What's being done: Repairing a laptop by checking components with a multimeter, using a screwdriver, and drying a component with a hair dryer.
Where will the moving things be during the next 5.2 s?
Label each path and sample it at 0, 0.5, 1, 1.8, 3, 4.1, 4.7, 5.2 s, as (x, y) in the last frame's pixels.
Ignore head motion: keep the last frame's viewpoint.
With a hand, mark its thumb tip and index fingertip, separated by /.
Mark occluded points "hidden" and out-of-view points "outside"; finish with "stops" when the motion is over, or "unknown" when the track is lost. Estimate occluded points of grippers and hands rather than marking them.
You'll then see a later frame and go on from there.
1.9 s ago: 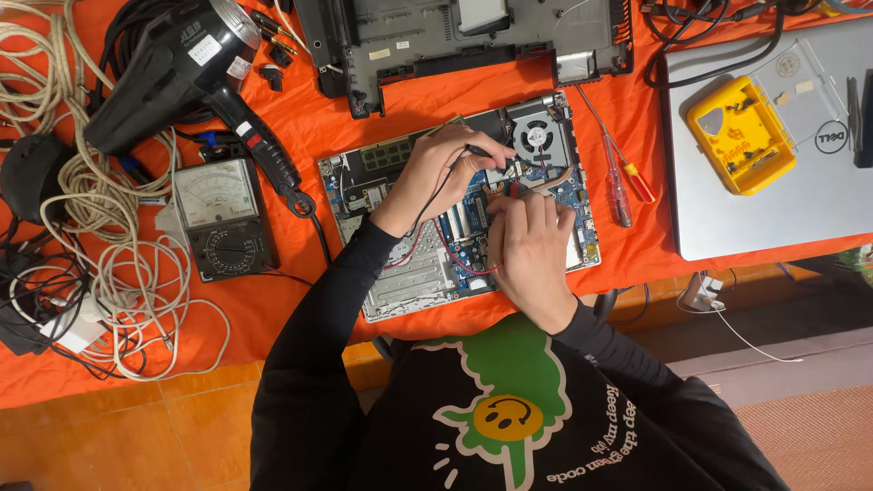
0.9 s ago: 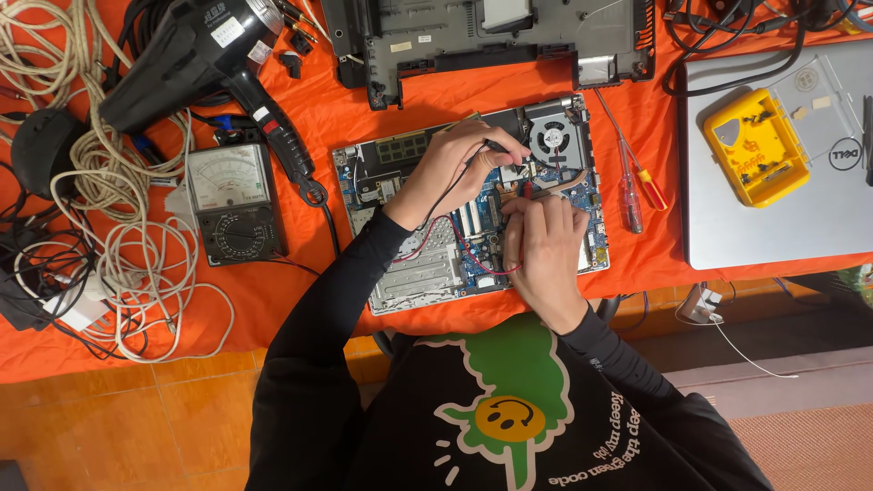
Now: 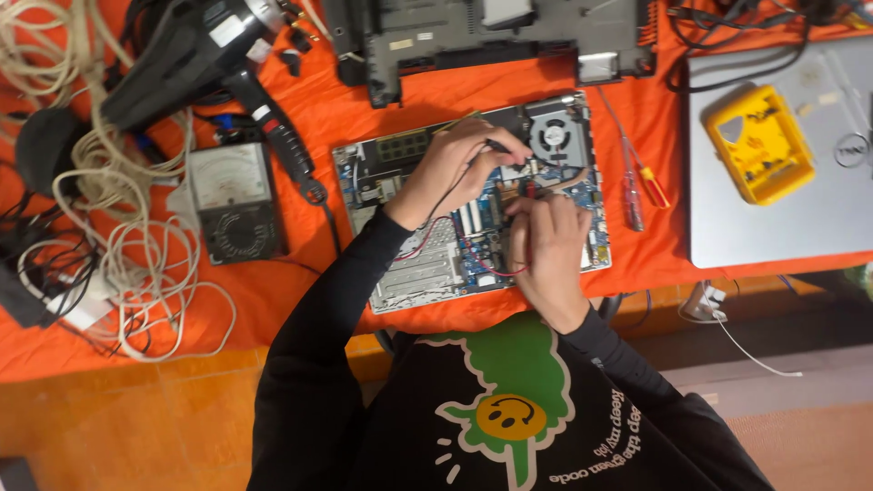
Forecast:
black multimeter probe: (502, 150) (507, 145) (507, 135) (528, 141) (524, 152) (512, 160) (519, 165) (517, 176)
red multimeter probe: (529, 195) (598, 181) (583, 122) (609, 125) (607, 189) (596, 190) (581, 194) (584, 199)
left hand: (502, 152)/(518, 152) (517, 151)/(521, 149) (520, 144)/(525, 141) (543, 146)/(546, 141) (532, 160)/(538, 152) (522, 167)/(533, 157) (517, 176)/(528, 164) (513, 179)/(525, 176)
right hand: (521, 219)/(514, 212) (568, 200)/(564, 186) (564, 169)/(566, 155) (580, 161)/(588, 151) (597, 174)/(587, 197) (583, 178)/(580, 200) (572, 189)/(575, 203) (577, 198)/(581, 208)

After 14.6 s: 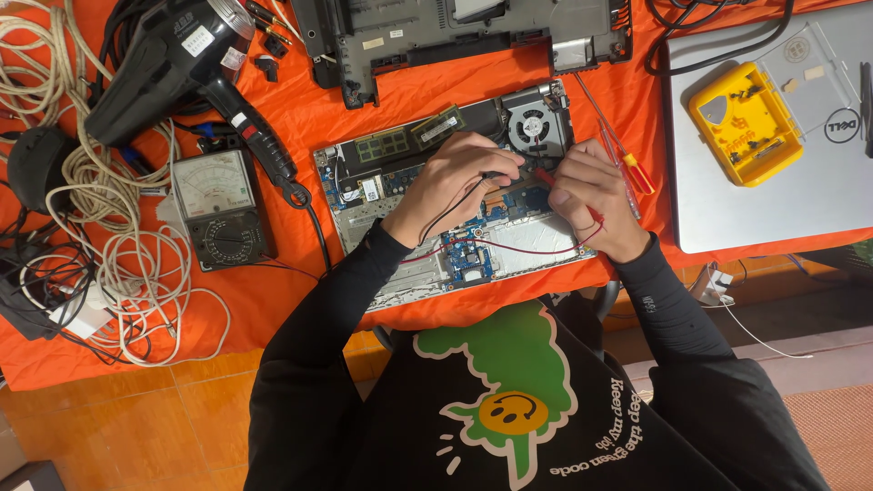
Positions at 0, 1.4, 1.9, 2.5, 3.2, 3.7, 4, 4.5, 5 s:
black multimeter probe: (499, 175) (500, 177) (501, 177) (496, 169) (495, 163) (499, 170) (499, 170) (473, 141) (319, 188)
red multimeter probe: (565, 191) (565, 191) (566, 193) (568, 191) (566, 190) (566, 192) (566, 192) (570, 185) (584, 207)
left hand: (496, 177)/(510, 174) (502, 182)/(513, 174) (498, 180)/(514, 175) (488, 172)/(512, 166) (504, 170)/(509, 167) (506, 176)/(513, 172) (504, 176)/(513, 172) (486, 145)/(492, 143) (329, 187)/(337, 181)
right hand: (552, 194)/(560, 201) (552, 194)/(561, 201) (555, 197)/(562, 201) (558, 194)/(565, 202) (556, 193)/(563, 202) (555, 196)/(562, 202) (555, 195)/(563, 202) (557, 191)/(561, 199) (558, 212)/(557, 205)

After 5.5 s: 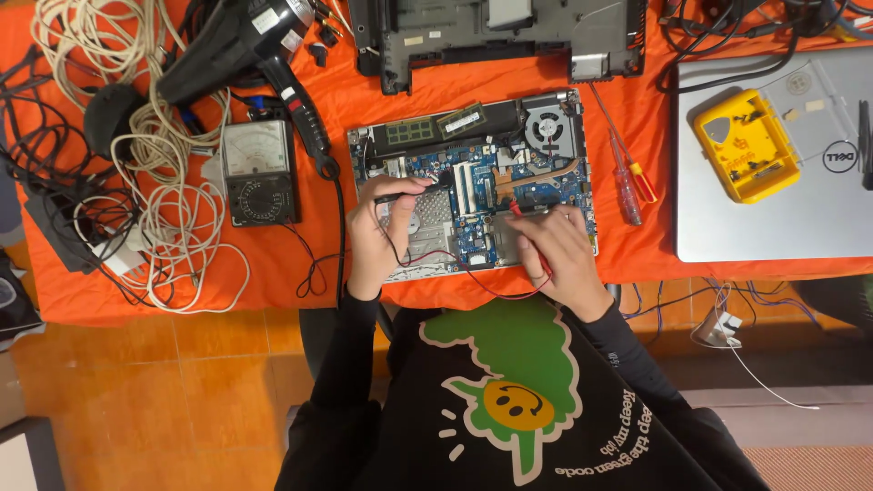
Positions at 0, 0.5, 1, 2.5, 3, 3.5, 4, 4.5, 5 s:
black multimeter probe: (402, 195) (450, 149) (472, 134) (471, 138) (466, 133) (464, 134) (465, 136) stops
red multimeter probe: (528, 235) (530, 227) (508, 214) (498, 231) (499, 234) (506, 231) (514, 236) (512, 240) (522, 237)
left hand: (413, 193)/(414, 189) (474, 153)/(475, 150) (491, 146)/(490, 140) (485, 158)/(479, 152) (480, 149)/(471, 141) (480, 142)/(471, 140) (482, 145)/(475, 137) (480, 148)/(473, 144) (479, 149)/(471, 145)
right hand: (522, 236)/(514, 220) (523, 231)/(514, 216) (507, 217)/(500, 194) (501, 235)/(485, 217) (501, 240)/(486, 223) (510, 234)/(495, 221) (516, 243)/(499, 230) (513, 246)/(496, 230) (518, 241)/(503, 226)

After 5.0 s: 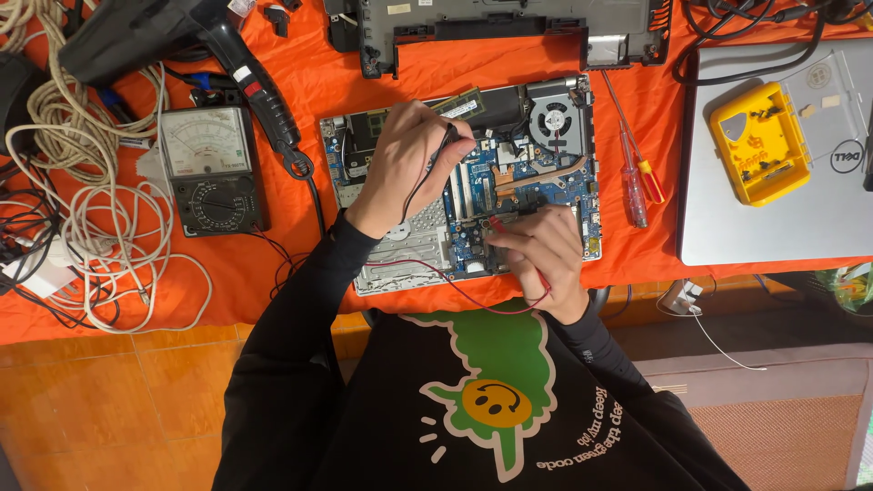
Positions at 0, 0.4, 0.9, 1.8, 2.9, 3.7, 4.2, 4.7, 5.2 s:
black multimeter probe: (450, 135) (427, 115) (504, 268) (490, 287) (247, 107) (256, 95) (271, 95) (275, 94) (293, 101)
red multimeter probe: (516, 248) (531, 241) (534, 228) (509, 239) (268, 59) (273, 44) (284, 54) (290, 56) (304, 75)
left hand: (471, 145)/(462, 138) (445, 117)/(450, 117) (494, 253)/(522, 255) (495, 265)/(524, 263) (279, 75)/(251, 73) (288, 49)/(258, 49) (302, 56)/(274, 52) (311, 54)/(283, 50) (327, 69)/(300, 58)
right hand: (511, 253)/(495, 236) (524, 238)/(517, 226) (523, 232)/(528, 205) (503, 253)/(509, 222) (432, 425)/(419, 408) (443, 413)/(409, 398) (429, 394)/(408, 383) (442, 356)/(419, 347) (431, 438)/(389, 418)

